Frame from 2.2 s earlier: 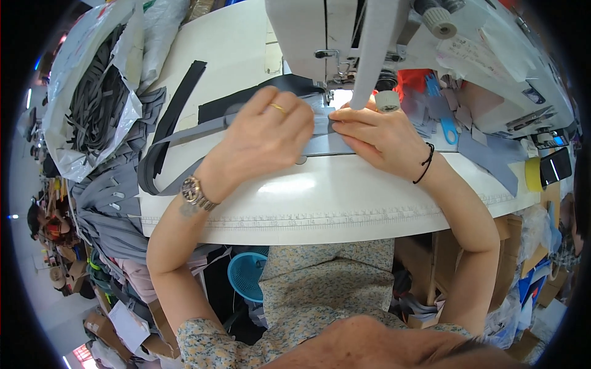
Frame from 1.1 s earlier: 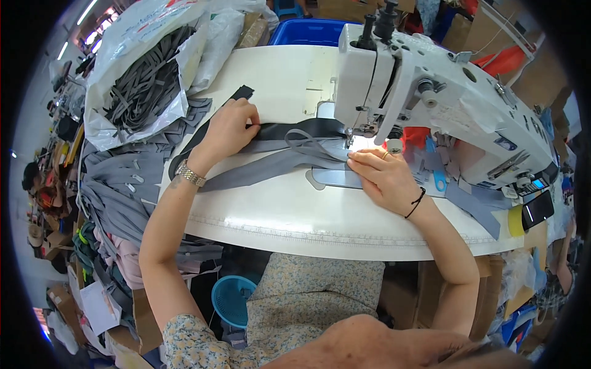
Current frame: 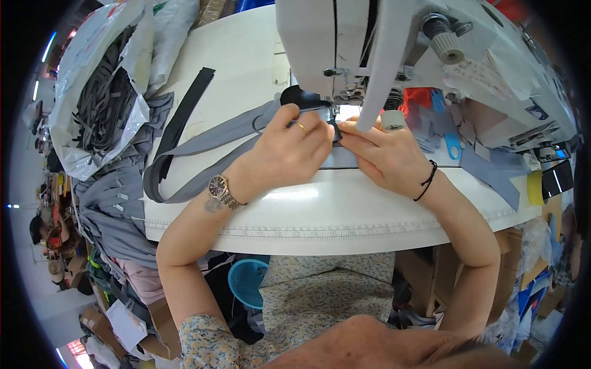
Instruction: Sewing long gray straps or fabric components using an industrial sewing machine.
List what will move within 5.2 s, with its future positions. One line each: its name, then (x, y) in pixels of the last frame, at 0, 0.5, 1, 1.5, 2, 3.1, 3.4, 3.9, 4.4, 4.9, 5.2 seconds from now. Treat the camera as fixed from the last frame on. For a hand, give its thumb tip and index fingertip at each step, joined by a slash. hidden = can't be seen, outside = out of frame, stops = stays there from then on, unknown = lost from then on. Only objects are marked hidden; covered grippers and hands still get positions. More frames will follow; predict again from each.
long gray zipper strap: (157, 166) (161, 163) (162, 157) (163, 154) (163, 151) (145, 195) (150, 191) (154, 177) (154, 179) stops
wide gray fabric strip with black backing: (295, 95) (298, 96) (293, 88) (288, 88) (285, 79) (351, 186) (357, 204) (356, 162) (360, 153) (358, 144) (333, 132)
left hand: (314, 143)/(324, 130) (324, 147)/(331, 132) (321, 133)/(326, 123) (310, 137)/(325, 123) (306, 122)/(324, 105) (309, 172)/(307, 149) (309, 157)/(310, 151) (318, 143)/(326, 132) (316, 136)/(326, 125) (309, 118)/(330, 107) (317, 130)/(329, 116)
right hand: (358, 154)/(342, 137) (357, 155)/(346, 143) (358, 151)/(344, 134) (361, 149)/(351, 129) (368, 127)/(347, 112) (343, 143)/(335, 150) (357, 177)/(340, 167) (359, 141)/(350, 127) (371, 134)/(355, 121) (369, 126)/(354, 114) (352, 150)/(338, 134)

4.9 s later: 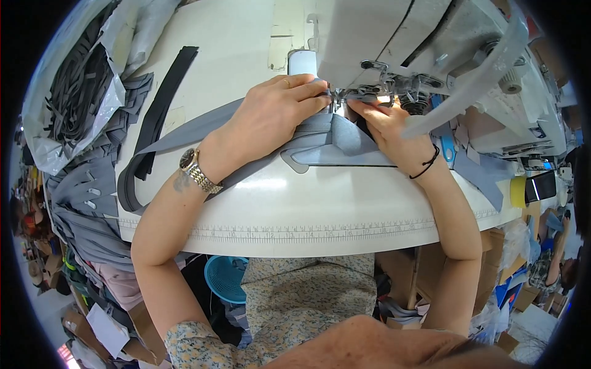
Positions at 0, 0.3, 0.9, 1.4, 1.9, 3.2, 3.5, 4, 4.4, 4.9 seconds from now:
long gray zipper strap: (127, 177) (128, 179) (131, 172) (128, 171) (129, 171) (112, 226) (119, 221) (262, 318) (295, 278) (286, 269)
wide gray fabric strip with black backing: (353, 138) (331, 124) (343, 118) (343, 109) hidden (324, 124) (332, 131) (299, 207) (318, 222) (314, 221)
left hand: (301, 107)/(324, 97) (310, 121)/(325, 107) (307, 140)/(324, 125) (307, 132)/(322, 112) (305, 115)/(322, 97) (216, 145)/(220, 120) (209, 128)/(210, 118) (273, 129)/(277, 123) (295, 130)/(301, 124) (305, 176)/(319, 147)
right hand: (363, 119)/(349, 106) (347, 144)/(335, 127) (363, 134)/(351, 126) (363, 124)/(351, 117) (366, 108)/(350, 101) (305, 219)/(286, 207) (269, 205)/(256, 191) (359, 301)/(351, 287) (324, 212)/(320, 196) (333, 222)/(320, 207)

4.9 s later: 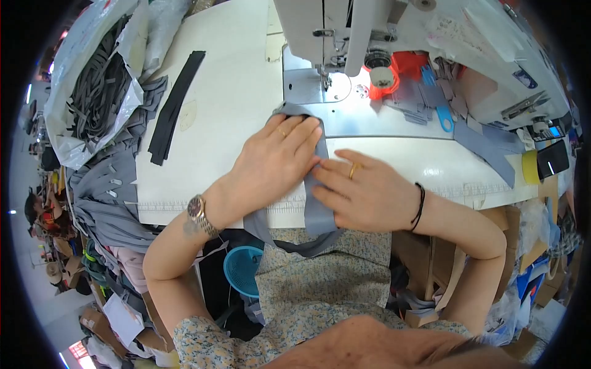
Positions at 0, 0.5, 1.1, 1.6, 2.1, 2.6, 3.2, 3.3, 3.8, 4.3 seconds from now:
long gray zipper strap: (291, 246) (285, 251) (273, 245) (279, 253) (280, 251) (275, 254) (278, 253) (276, 248) (281, 244) (281, 243)
wide gray fabric strip with black backing: (318, 198) (325, 168) (320, 174) (318, 132) (319, 115) (312, 124) (318, 127) (318, 121) (320, 99) (317, 91)
small gray fabric tab: hidden hidden hidden hidden hidden hidden (397, 85) (358, 115) (329, 119) (330, 114)
left hand: (308, 158)/(317, 129) (321, 109)/(315, 82) (308, 116)/(320, 97) (306, 104)/(312, 85) (308, 108)/(321, 96) (300, 105)/(312, 95) (311, 113)/(318, 98) (324, 127)/(329, 109) (309, 135)/(318, 117) (308, 135)/(322, 116)
right hand: (336, 199)/(322, 184) (340, 150)/(329, 127) (333, 171)/(316, 148) (334, 174)/(313, 156) (335, 154)/(317, 138) (436, 86)/(434, 81) (410, 91)/(412, 84) (382, 117)/(382, 107) (345, 162)/(338, 151) (343, 158)/(341, 151)

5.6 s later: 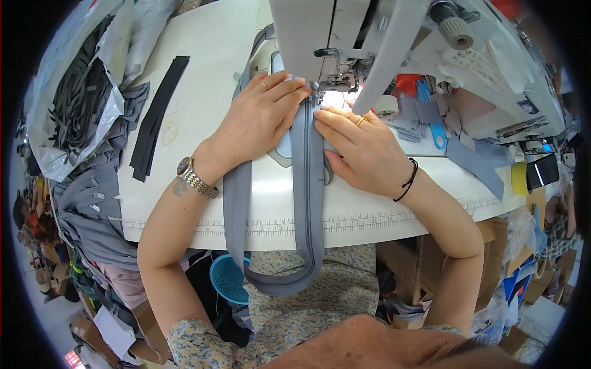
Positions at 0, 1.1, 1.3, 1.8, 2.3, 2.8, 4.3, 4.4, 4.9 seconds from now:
long gray zipper strap: (280, 284) (277, 207) (269, 250) (304, 253) (290, 245) (279, 252) (270, 268) (269, 270) (274, 270)
wide gray fabric strip with black backing: (300, 78) (291, 169) (305, 192) (321, 194) (318, 189) (315, 169) (307, 97) (306, 91) hidden
small gray fabric tab: hidden (280, 149) (304, 175) hidden hidden hidden hidden hidden hidden
left hand: (295, 107)/(302, 92) (234, 135)/(263, 115) (280, 163)/(304, 137) (306, 149)/(310, 116) (304, 138)/(305, 105) (300, 148)/(314, 116) (294, 133)/(304, 111) (291, 129)/(301, 106) (285, 119)/(288, 87)
right hand: (329, 150)/(322, 125) (318, 254)/(314, 241) (312, 282)/(308, 275) (331, 152)/(323, 142) (337, 147)/(329, 137) (343, 137)/(328, 116) (337, 168)/(318, 138) (335, 164)/(317, 132) (337, 162)/(314, 127)

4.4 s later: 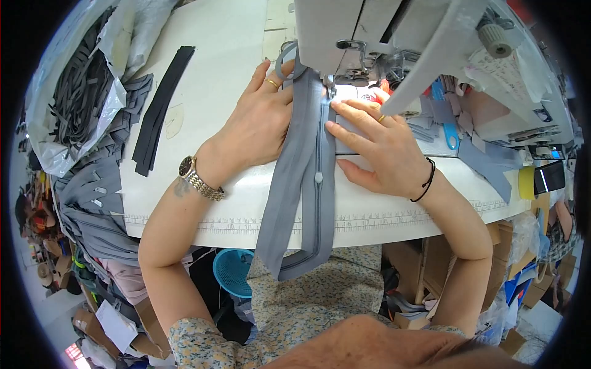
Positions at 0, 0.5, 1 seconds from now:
long gray zipper strap: (277, 268) (282, 267) (286, 101)
left hand: (303, 123)/(314, 100) (296, 113)/(299, 80) (272, 5)/(262, 3)
right hand: (347, 160)/(330, 127) (349, 159)/(327, 122) (348, 158)/(336, 139)

